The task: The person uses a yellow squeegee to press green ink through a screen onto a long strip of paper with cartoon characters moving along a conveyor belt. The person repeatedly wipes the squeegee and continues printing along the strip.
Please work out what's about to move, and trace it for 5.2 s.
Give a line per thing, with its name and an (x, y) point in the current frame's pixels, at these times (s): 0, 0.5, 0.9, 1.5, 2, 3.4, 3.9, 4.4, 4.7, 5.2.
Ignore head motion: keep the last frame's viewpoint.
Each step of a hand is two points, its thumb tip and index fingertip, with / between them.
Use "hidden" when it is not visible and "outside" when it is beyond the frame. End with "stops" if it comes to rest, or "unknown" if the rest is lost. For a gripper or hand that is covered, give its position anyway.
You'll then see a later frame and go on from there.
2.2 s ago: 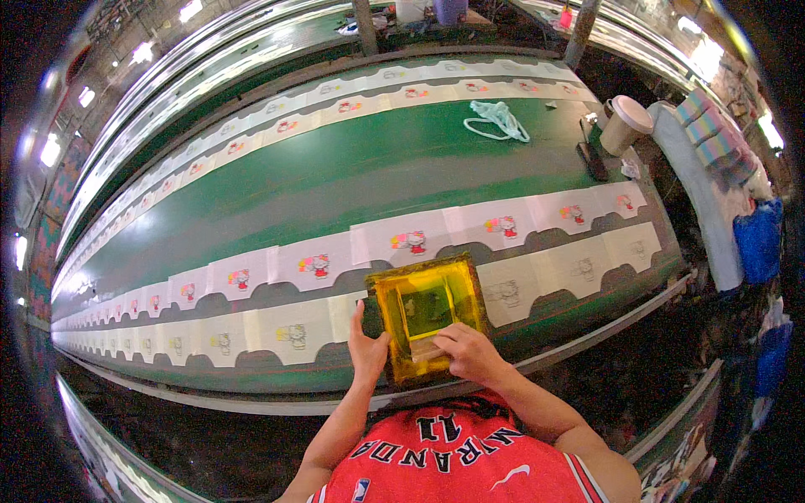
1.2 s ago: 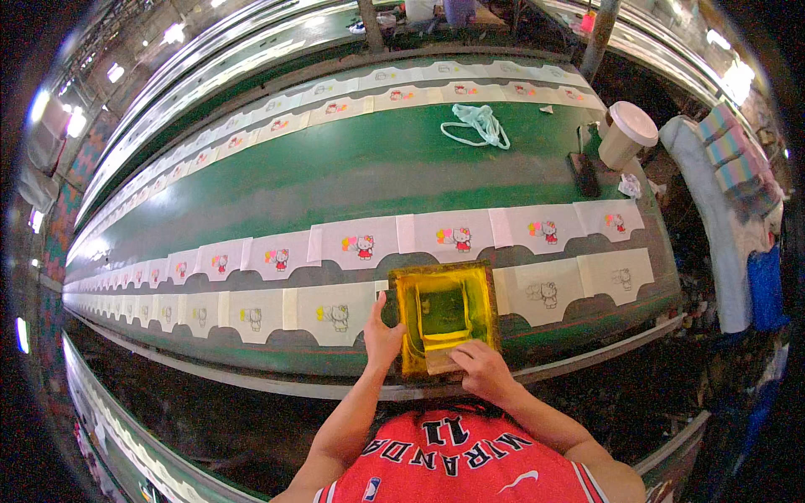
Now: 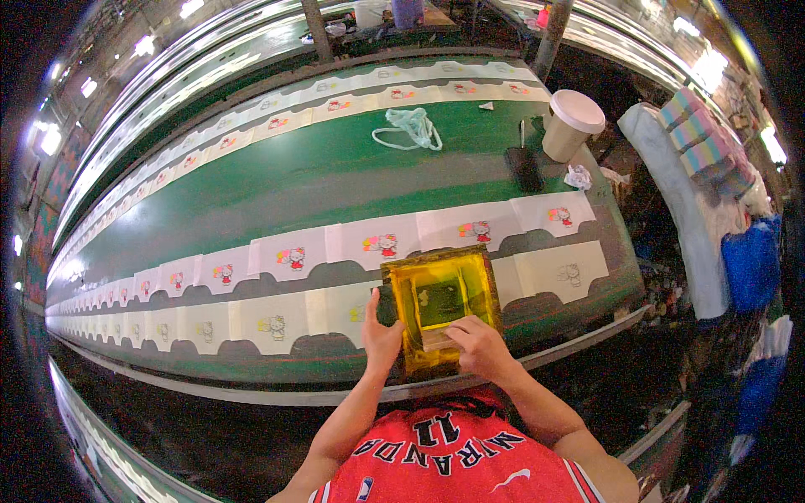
yellow-inked screen printing frame: (441, 308) (471, 308) (473, 308) (473, 306) (547, 286) (562, 286) (559, 287) (561, 286) stops
wooden squeegee with yellow blade: (443, 336) (478, 332) (479, 340) (479, 337) (557, 308) (571, 318) (573, 296) (576, 284) (580, 309) (561, 258)
left hand: (399, 322)/(373, 289) (431, 318)/(408, 287) (433, 318)/(410, 288) (435, 319)/(410, 289) (514, 301)/(493, 272) (526, 284)/(511, 272) (525, 283)/(510, 270) stops
right hand: (460, 348)/(448, 333) (495, 344)/(485, 328) (494, 346)/(483, 333) (492, 345)/(483, 331) (569, 320)/(561, 306) (580, 325)/(571, 317) (586, 302)/(578, 290) (585, 286)/(583, 280) (590, 316)/(585, 304) (571, 264)/(566, 256)

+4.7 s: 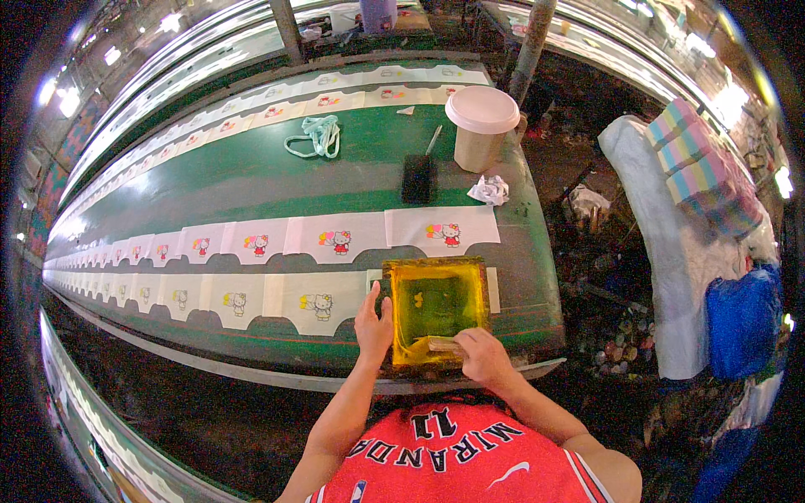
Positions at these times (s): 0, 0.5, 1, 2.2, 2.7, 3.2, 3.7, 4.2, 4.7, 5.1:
yellow-inked screen printing frame: (436, 312) (440, 314) (441, 314) (239, 448) (222, 472) (189, 468) (196, 493) (188, 494) (182, 478) (192, 492)
wooden squeegee with yellow blade: (449, 345) (433, 282) (440, 357) (276, 455) (241, 463) (189, 445) (185, 465) (176, 469) (166, 449) (175, 464)
left hand: (388, 299)/(377, 282) (390, 299)/(378, 282) (399, 310)/(378, 282) (257, 480)/(236, 492) (250, 498)/outside (213, 483)/outside (213, 497)/outside (202, 500)/outside (192, 474)/(207, 495) (200, 490)/outside
right hand: (463, 356)/(457, 341) (447, 291)/(440, 281) (449, 375)/(440, 356) (245, 407)/(238, 390) (202, 431)/(200, 426) (161, 434)/(168, 431) (170, 469)/(172, 469) (167, 476)/(171, 475) (162, 465)/(168, 468) (171, 476)/(176, 476)

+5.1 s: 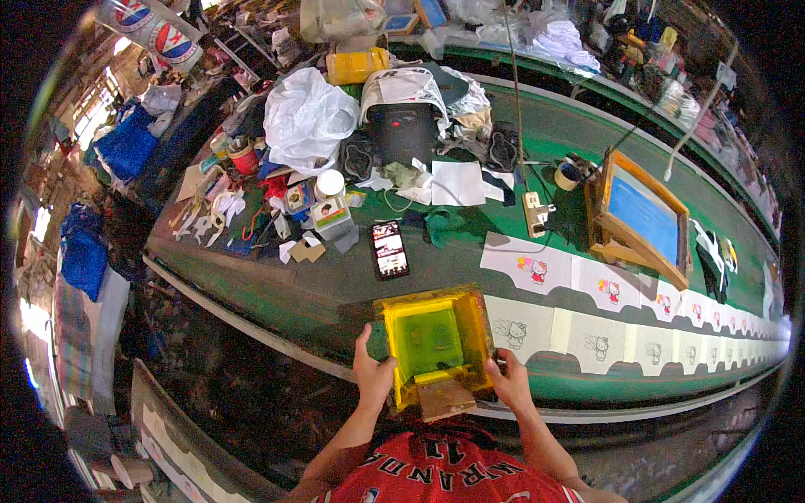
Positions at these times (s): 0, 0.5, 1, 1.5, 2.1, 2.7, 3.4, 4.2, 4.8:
yellow-inked screen printing frame: (434, 345) (438, 322) (466, 324) (488, 336) stops
wooden squeegee with yellow blade: (444, 395) (437, 372) (463, 371) (480, 382) stops
left hand: (395, 360)/(368, 326) (397, 330)/(379, 293) (424, 328)/(407, 292) (445, 334)/(434, 299) (447, 333)/(436, 297) stops
right hand: (487, 361)/(495, 352) (485, 345)/(494, 341) (506, 350)/(519, 343) (524, 365)/(533, 359) (522, 368)/(532, 361) (521, 366)/(533, 360) (520, 367)/(533, 358) (524, 370)/(537, 363) (523, 370)/(538, 363)

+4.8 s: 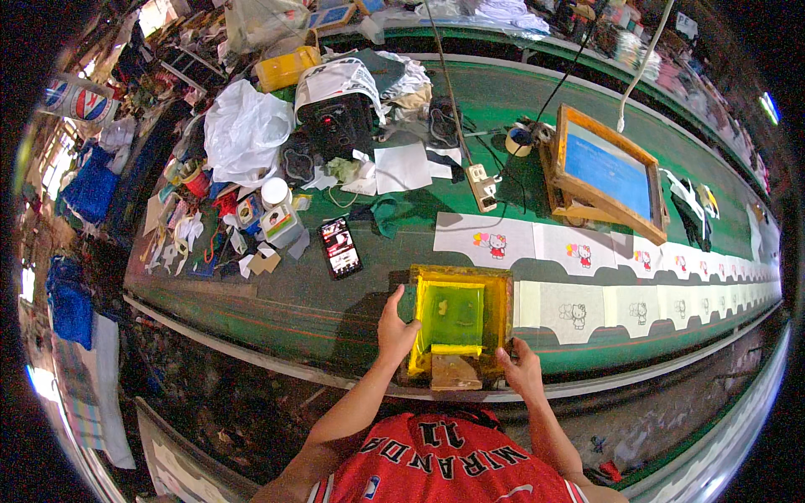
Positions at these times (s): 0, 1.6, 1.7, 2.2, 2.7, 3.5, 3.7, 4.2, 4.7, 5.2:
yellow-inked screen printing frame: (458, 324) (363, 328) (361, 329) (450, 316) (468, 326) (474, 325) stops
wooden squeegee with yellow blade: (455, 368) (362, 380) (360, 381) (448, 364) (466, 370) (472, 370) stops
left hand: (416, 323)/(399, 286) (317, 334)/(300, 296) (312, 335)/(295, 297) (403, 317)/(385, 279) (425, 322)/(408, 287) (432, 322)/(416, 287) (436, 324)/(419, 290) stops
right hand: (496, 350)/(513, 339) (409, 370)/(429, 343) (404, 371)/(425, 344) (489, 346)/(501, 332) (504, 352)/(519, 340) (509, 352)/(522, 342) (513, 351)/(527, 339) (514, 349)/(527, 339) (516, 349)/(528, 341) (510, 353)/(528, 339)

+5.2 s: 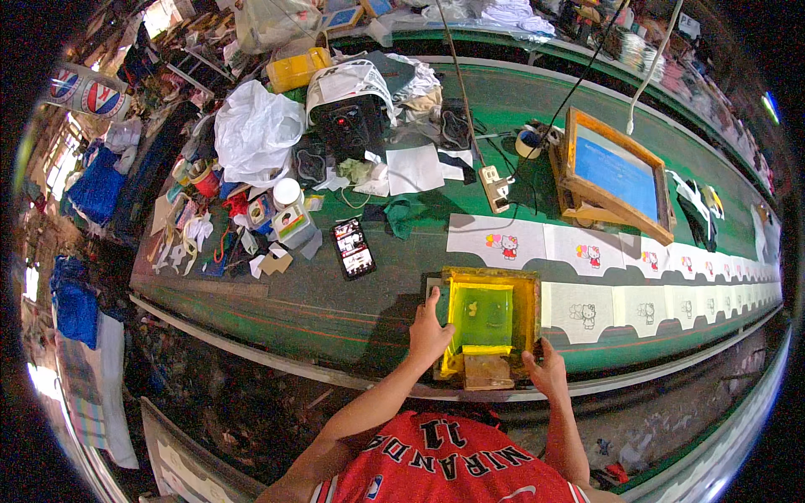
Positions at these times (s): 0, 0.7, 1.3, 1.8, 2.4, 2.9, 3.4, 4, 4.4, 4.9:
yellow-inked screen printing frame: (488, 324) (487, 324) (486, 324) (486, 324) (485, 322) (485, 321) (486, 324) (564, 316) (567, 324) (569, 325)
wooden squeegee with yellow blade: (487, 368) (486, 368) (483, 358) (482, 361) (479, 302) (477, 353) (480, 358) (562, 351) (571, 351) (574, 353)
left hand: (451, 326)/(432, 289) (449, 324)/(432, 286) (447, 325)/(430, 288) (446, 322)/(429, 285) (444, 319)/(427, 283) (445, 318)/(427, 284) (447, 323)/(429, 286) (525, 319)/(513, 281) (531, 324)/(520, 288) (531, 327)/(523, 294)
right hand: (522, 352)/(539, 340) (504, 372)/(515, 347) (491, 372)/(492, 357) (491, 379)/(486, 361) (489, 313)/(487, 304) (485, 368)/(481, 353) (486, 376)/(482, 356) (573, 363)/(571, 348) (583, 363)/(580, 349) (583, 364)/(583, 350)

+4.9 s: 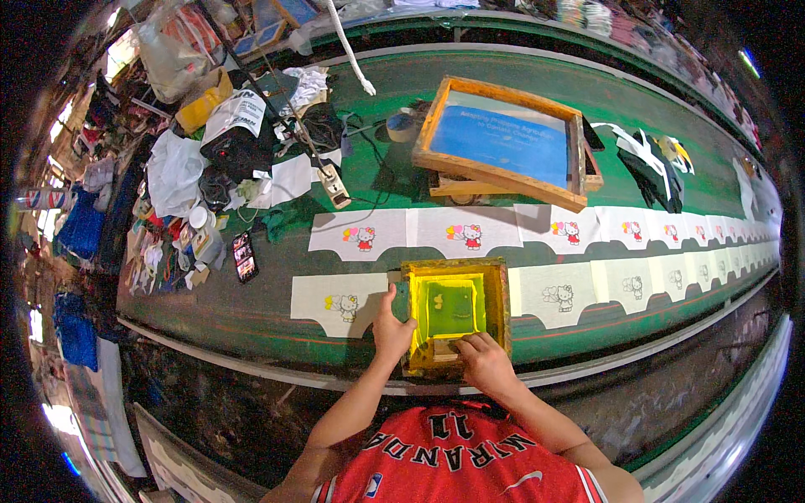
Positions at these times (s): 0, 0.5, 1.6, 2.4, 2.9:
yellow-inked screen printing frame: (455, 316) (457, 317) (544, 307) (549, 309) (550, 309)
wooden squeegee with yellow blade: (453, 348) (453, 318) (548, 335) (560, 350) (549, 281)
left hand: (409, 319)/(390, 285) (413, 323)/(392, 287) (502, 316)/(485, 278) (510, 318)/(494, 282) (512, 319)/(495, 283)
right hand: (464, 362)/(460, 346) (464, 337)/(455, 320) (562, 348)/(554, 331) (569, 367)/(565, 348) (561, 289)/(559, 282)

